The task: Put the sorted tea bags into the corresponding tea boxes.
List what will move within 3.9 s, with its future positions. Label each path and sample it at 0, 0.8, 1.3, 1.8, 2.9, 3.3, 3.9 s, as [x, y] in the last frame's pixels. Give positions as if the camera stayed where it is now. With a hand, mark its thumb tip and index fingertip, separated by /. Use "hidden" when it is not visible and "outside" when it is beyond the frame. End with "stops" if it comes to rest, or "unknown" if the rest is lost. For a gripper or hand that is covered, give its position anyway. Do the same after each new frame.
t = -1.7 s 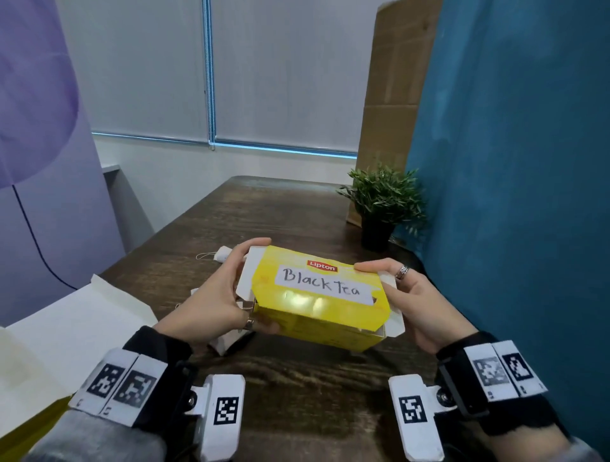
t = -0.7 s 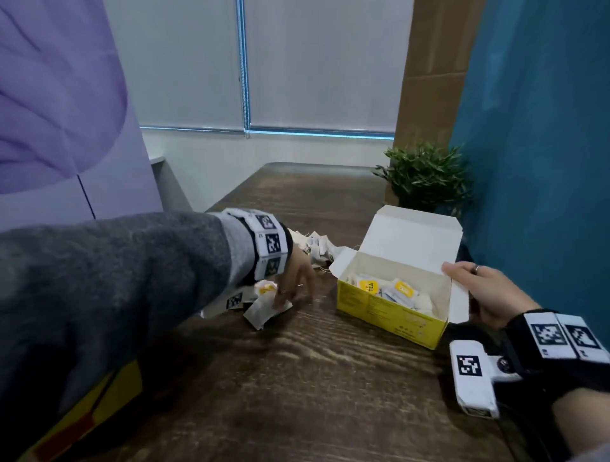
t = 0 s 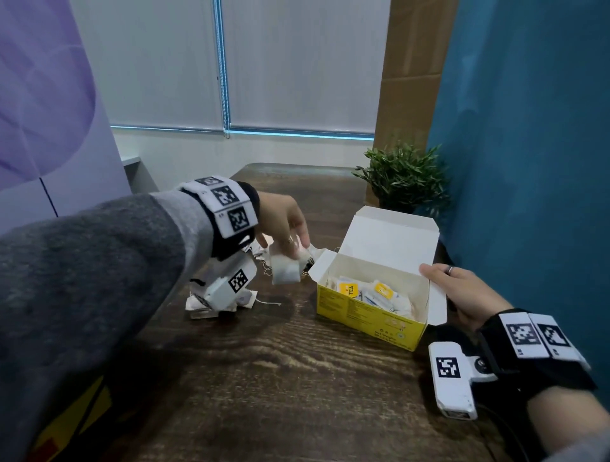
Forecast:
yellow Lipton box labeled Black Tea: [374, 302] [376, 308] [360, 301] [353, 308] [353, 312] stops
single white tea bag: [285, 268] [376, 294] [353, 293] [353, 293] [353, 293] [353, 293] hidden
bunch of tea bags with yellow tags: [217, 303] [217, 303] [217, 303] [219, 295] [301, 228] [352, 248] [333, 295]
left hand: [297, 260]/[307, 251] [367, 278]/[399, 267] [263, 229]/[271, 225] [217, 296]/[250, 285] [317, 224]/[323, 220] [365, 238]/[362, 241] [344, 291]/[358, 274]
right hand: [417, 266]/[412, 279] [415, 265]/[421, 282] [398, 260]/[405, 282] [392, 265]/[400, 281] [401, 273]/[403, 288] [398, 273]/[396, 287] [398, 272]/[396, 287]

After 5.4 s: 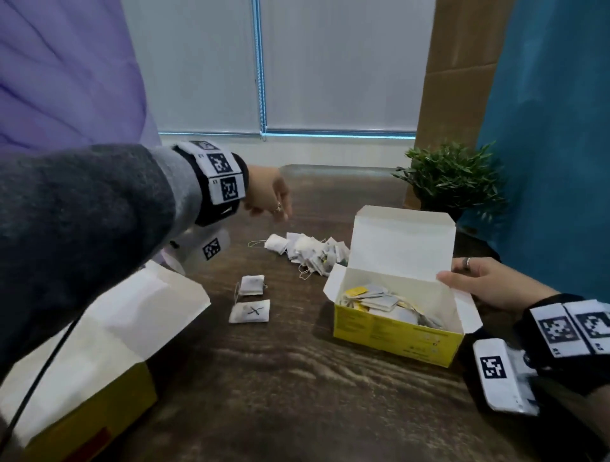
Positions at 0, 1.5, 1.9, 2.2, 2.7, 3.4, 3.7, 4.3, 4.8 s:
pair of white tea bags marked X: [251, 302] [250, 313] [249, 316] [263, 270] [376, 246] [399, 285] [403, 293] [406, 296] [409, 298]
left hand: [283, 218]/[290, 216] [250, 308]/[254, 298] [248, 311]/[258, 302] [264, 258]/[269, 263] [369, 240]/[374, 237] [379, 264]/[380, 242] [391, 286]/[395, 274] [431, 321]/[425, 311] [351, 261]/[352, 242]
right hand: [436, 274]/[431, 281] [429, 272]/[431, 282] [429, 272]/[427, 283] [430, 272]/[426, 280] [429, 272]/[428, 283] [428, 272]/[430, 272] [437, 283]/[436, 273] [443, 287]/[434, 272] [454, 270]/[446, 261]

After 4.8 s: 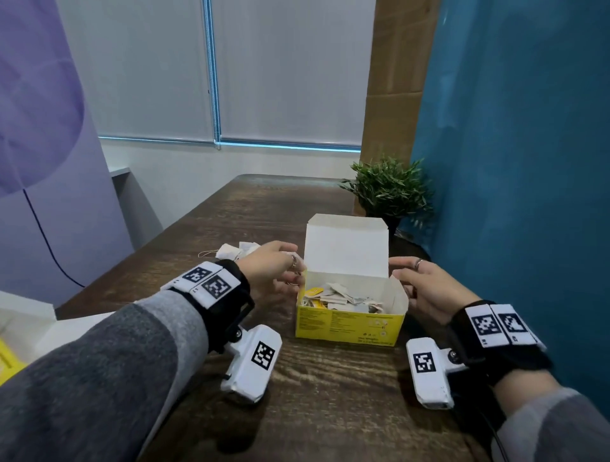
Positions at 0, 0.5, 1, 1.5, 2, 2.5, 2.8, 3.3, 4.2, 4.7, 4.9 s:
yellow Lipton box labeled Black Tea: [349, 312] [344, 310] [337, 306] [344, 301] [387, 287] [378, 289] [355, 281] stops
yellow Lipton box labeled Green Tea: [24, 338] [24, 338] [24, 338] [24, 338] [24, 338] [24, 338] [24, 338] outside [124, 261] [125, 252] [97, 246]
left hand: [298, 268]/[300, 249] [324, 287]/[333, 267] [313, 300]/[325, 277] [315, 301]/[330, 274] [358, 298]/[366, 266] [315, 261]/[327, 239] [164, 237]/[187, 215] [38, 323]/[72, 281] [141, 258]/[161, 216] [138, 254]/[122, 188] [119, 239]/[135, 226]
right hand: [390, 272]/[384, 264] [393, 283]/[370, 268] [370, 307]/[362, 286] [371, 308]/[366, 292] [410, 285]/[409, 287] [368, 273]/[368, 257] [184, 311]/[189, 292] [74, 386]/[77, 378] [231, 239]/[234, 230] [225, 242]/[218, 237] [229, 236]/[218, 233]

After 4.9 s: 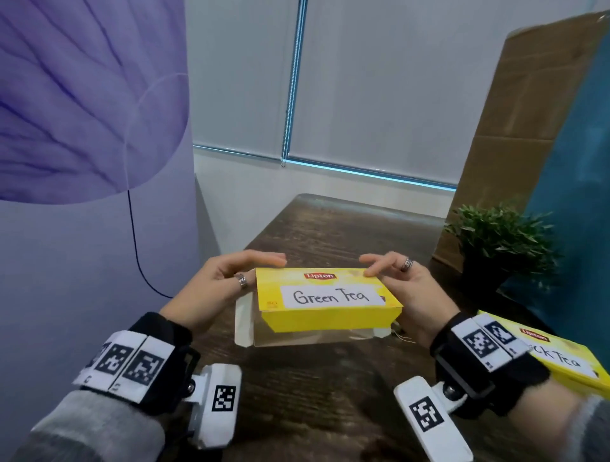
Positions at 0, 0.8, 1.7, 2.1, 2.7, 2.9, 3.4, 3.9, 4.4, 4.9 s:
yellow Lipton box labeled Green Tea: [322, 307] [292, 336] [278, 344] [283, 345] [282, 346] [282, 346] [309, 355] [303, 359] [309, 360] [301, 349]
small bunch of white tea bags: [428, 318] [428, 318] [440, 310] [427, 331] [412, 337] [423, 351] [376, 302] [293, 353] [307, 350] [307, 350]
handful of white tea bags: [387, 314] [387, 314] [387, 314] [387, 314] [387, 314] [387, 314] [387, 314] [387, 314] [387, 314] [387, 328]
left hand: [276, 276]/[290, 262] [271, 291]/[259, 239] [232, 299]/[255, 296] [235, 302]/[258, 303] [239, 302]/[260, 302] [240, 299]/[258, 297] [271, 346]/[280, 300] [269, 346]/[282, 296] [268, 354]/[281, 299] [262, 345]/[272, 290]
right hand: [365, 281]/[369, 281] [400, 251]/[394, 255] [430, 316]/[440, 306] [413, 336]/[413, 315] [393, 339]/[394, 318] [401, 356]/[399, 332] [355, 294]/[357, 282] [298, 352]/[295, 331] [323, 291]/[323, 291] [379, 337]/[387, 314]

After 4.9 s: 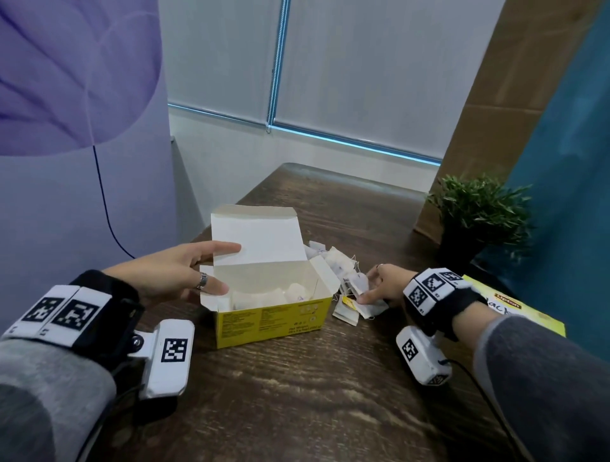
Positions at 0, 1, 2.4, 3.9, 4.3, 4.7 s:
handful of white tea bags: [363, 293] [259, 290] [254, 297] hidden hidden hidden
few white tea bags with yellow tag: hidden hidden [388, 309] [257, 296] [265, 294] [265, 294]
right hand: [355, 301]/[365, 280] [260, 283]/[259, 272] [378, 319]/[386, 302] [274, 294]/[265, 270] [336, 227]/[338, 225] [339, 284]/[347, 270]

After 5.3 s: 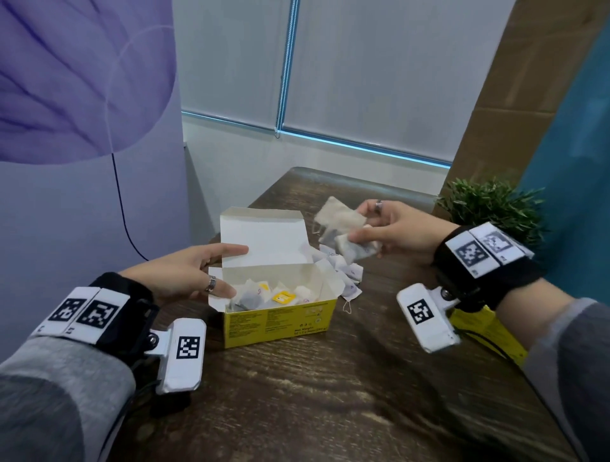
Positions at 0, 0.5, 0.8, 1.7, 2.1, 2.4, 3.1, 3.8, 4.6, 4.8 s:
yellow Lipton box labeled Green Tea: [277, 308] [278, 309] [279, 309] [278, 312] [268, 306] [265, 304] [264, 312] [264, 312] [252, 301] [252, 302]
bunch of whitish tea bags: [344, 230] [285, 285] [286, 286] [256, 282] [256, 282] [256, 282] [256, 282] hidden hidden hidden
bunch of whitish tea bags: [345, 273] hidden hidden hidden [341, 273] [345, 274] [270, 231] [234, 285] stops
left hand: [240, 304]/[254, 255] [235, 295]/[252, 252] [235, 297]/[252, 253] [233, 299]/[251, 254] [224, 294]/[241, 252] [223, 293]/[239, 250] [222, 304]/[236, 256] [220, 306]/[236, 256] [203, 292]/[221, 248] [203, 293]/[222, 247]
right hand: [349, 239]/[357, 225] [306, 286]/[294, 262] [308, 283]/[294, 268] [287, 285]/[283, 285] [344, 278]/[355, 256] [348, 281]/[356, 267] [291, 241]/[299, 222] [309, 239]/[310, 243] [334, 271]/[343, 265] [336, 272]/[345, 262]

